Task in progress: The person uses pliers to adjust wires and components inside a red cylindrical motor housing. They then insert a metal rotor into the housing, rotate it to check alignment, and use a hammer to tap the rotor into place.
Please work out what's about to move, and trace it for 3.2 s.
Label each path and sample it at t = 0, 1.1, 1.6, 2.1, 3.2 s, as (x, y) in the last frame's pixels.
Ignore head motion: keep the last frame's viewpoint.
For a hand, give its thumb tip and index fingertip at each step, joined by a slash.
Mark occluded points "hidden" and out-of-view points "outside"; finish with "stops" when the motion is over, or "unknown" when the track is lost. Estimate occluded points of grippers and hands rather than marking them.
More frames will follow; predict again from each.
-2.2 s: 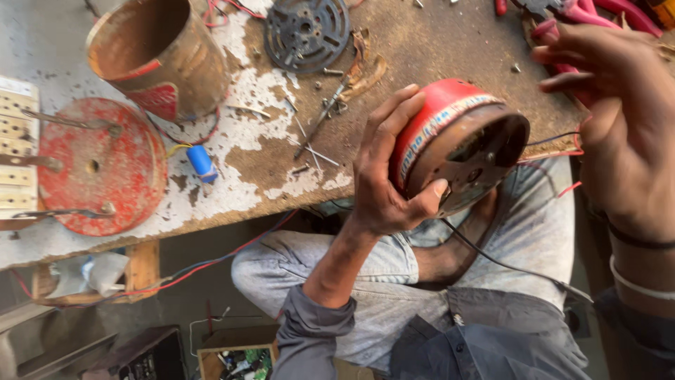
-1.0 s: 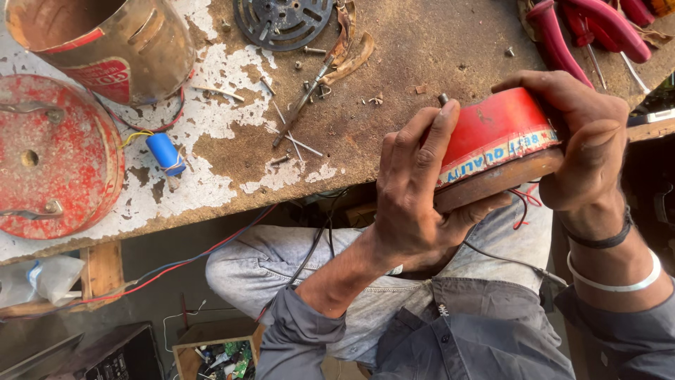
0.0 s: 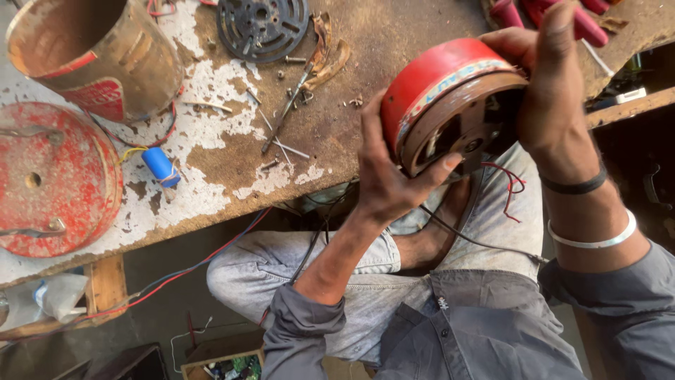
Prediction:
red cylindrical motor housing: (454, 111) (399, 85) hidden hidden (364, 74)
left hand: (458, 159)/(392, 90) (391, 123)/(337, 72) (377, 133)/(320, 105) (314, 177)/(272, 153) (355, 107)/(312, 68)
right hand: (572, 24)/(473, 50) (529, 54)/outside (299, 187)/(289, 150) (265, 225)/(260, 195) (373, 60)/(360, 2)

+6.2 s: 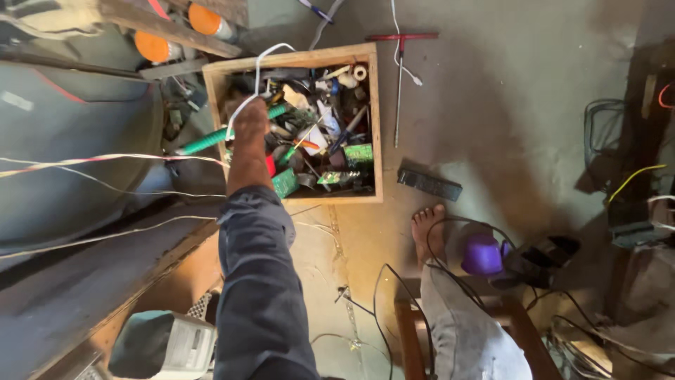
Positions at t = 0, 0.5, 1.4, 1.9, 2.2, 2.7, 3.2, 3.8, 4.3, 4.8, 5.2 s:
hammer with green ribbed handle: (245, 127) (268, 161) outside hidden hidden hidden hidden hidden hidden hidden outside
left hand: (269, 121)/(258, 102) (295, 150)/(282, 153) (227, 287)/(232, 287) outside outside outside outside outside outside outside outside

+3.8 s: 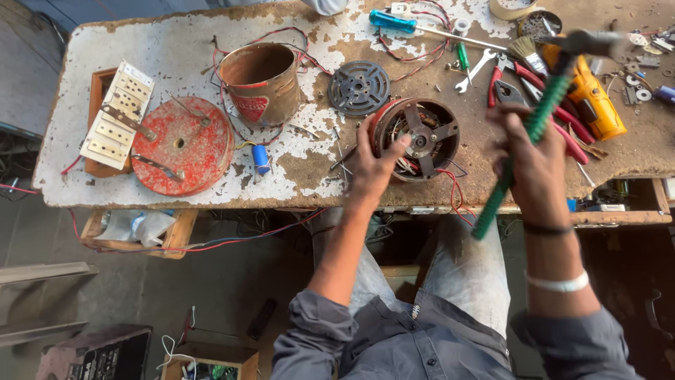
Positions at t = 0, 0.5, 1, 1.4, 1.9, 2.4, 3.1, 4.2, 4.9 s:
hammer with green ribbed handle: (538, 121) (488, 137) (522, 149) (492, 241) (460, 211) (459, 210) (452, 206) (446, 204) (459, 208)
left hand: (400, 141)/(372, 117) (406, 145)/(382, 120) (407, 146)/(384, 120) (412, 151)/(386, 122) (414, 154)/(385, 121) (411, 153)/(384, 122) (411, 151)/(384, 121) (403, 152)/(380, 123) (409, 152)/(382, 122)
right hand: (509, 120)/(501, 112) (463, 129)/(452, 117) (507, 131)/(491, 126) (482, 237)/(493, 213) (454, 216)/(457, 191) (454, 219)/(461, 196) (447, 212)/(451, 182) (446, 212)/(451, 183) (457, 218)/(464, 195)

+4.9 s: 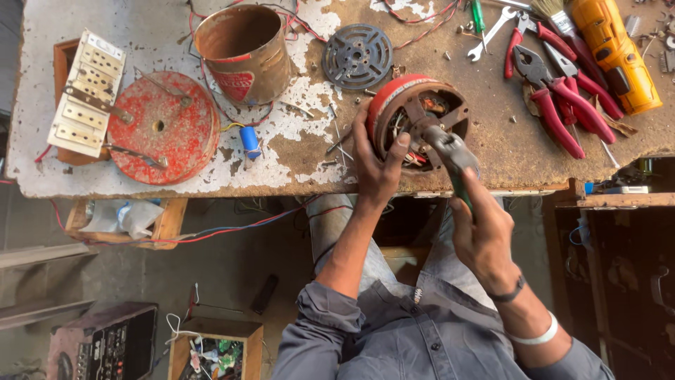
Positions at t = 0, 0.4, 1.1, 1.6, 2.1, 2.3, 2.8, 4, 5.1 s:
red cylindrical motor housing: (418, 123) (417, 125) (425, 129) (427, 155) (428, 145) (430, 148) (425, 153) (455, 118) (455, 116)
hammer with green ribbed handle: (461, 184) (447, 181) (544, 144) (544, 144) (544, 144) (544, 144) (544, 144) (544, 144) (502, 202)
left hand: (402, 138)/(371, 102) (400, 137)/(369, 101) (405, 146)/(377, 105) (401, 161)/(375, 104) (411, 133)/(409, 99) (412, 127)/(422, 101) (408, 123)/(422, 104) (426, 91)/(420, 90) (426, 124)/(412, 93)
right hand: (459, 204)/(466, 180) (447, 199)/(453, 168) (497, 119)/(507, 84) (429, 200)/(473, 141) (443, 186)/(475, 151) (460, 163)/(465, 145) (455, 163)/(450, 161) (508, 92)/(483, 83) (512, 208)/(528, 175)

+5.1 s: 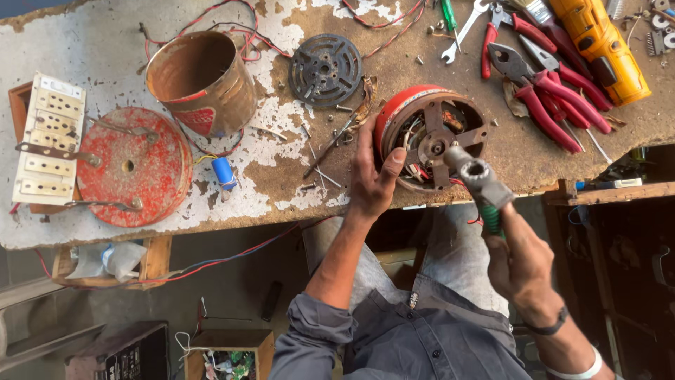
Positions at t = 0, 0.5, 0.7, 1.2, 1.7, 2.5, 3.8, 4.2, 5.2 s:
red cylindrical motor housing: (431, 138) (431, 138) (432, 138) (434, 140) (423, 178) (411, 185) (397, 179) (429, 162) (402, 143)
hammer with green ribbed handle: (490, 216) (587, 286) (470, 194) (542, 128) (538, 151) stops
left hand: (401, 152)/(385, 113) (400, 155)/(385, 115) (402, 155)/(385, 115) (406, 158)/(389, 114) (377, 158)/(407, 118) (397, 133)/(427, 137) (387, 202)/(364, 129) (465, 187)/(372, 127) (369, 125)/(359, 97)
right hand: (499, 230)/(512, 198) (491, 235)/(500, 208) (475, 227)/(486, 192) (540, 155)/(559, 116) (476, 182)/(473, 172) (443, 195)/(447, 191) (477, 131)/(475, 160) (454, 216)/(465, 144) (432, 149)/(422, 94)

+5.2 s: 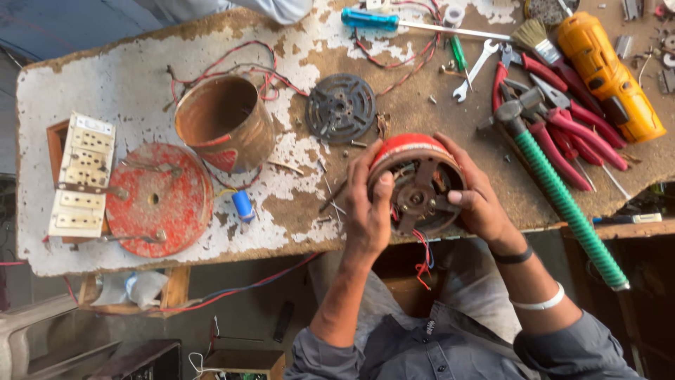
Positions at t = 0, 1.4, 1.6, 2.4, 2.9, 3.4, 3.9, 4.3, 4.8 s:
red cylindrical motor housing: (417, 186) (387, 167) (388, 163) (390, 169) (392, 169) (392, 173) (391, 174) (393, 181) (412, 184)
thin metal punch rod: (333, 196) (333, 196) (333, 196) (280, 192) (334, 210) (355, 220) (357, 222) (393, 238) (441, 242)
left hand: (386, 172)/(377, 141) (361, 178)/(349, 155) (358, 180)/(340, 153) (292, 178)/(287, 169) (354, 175)/(351, 165) (369, 170)/(368, 162) (370, 168)/(374, 155) (391, 179)/(396, 168) (406, 177)/(411, 168)
right hand: (446, 195)/(436, 135) (429, 169)/(425, 138) (430, 166)/(425, 142) (432, 173)/(427, 146) (431, 176)/(427, 148) (429, 176)/(424, 151) (425, 177)/(421, 151) (494, 184)/(502, 163) (542, 183)/(570, 166)

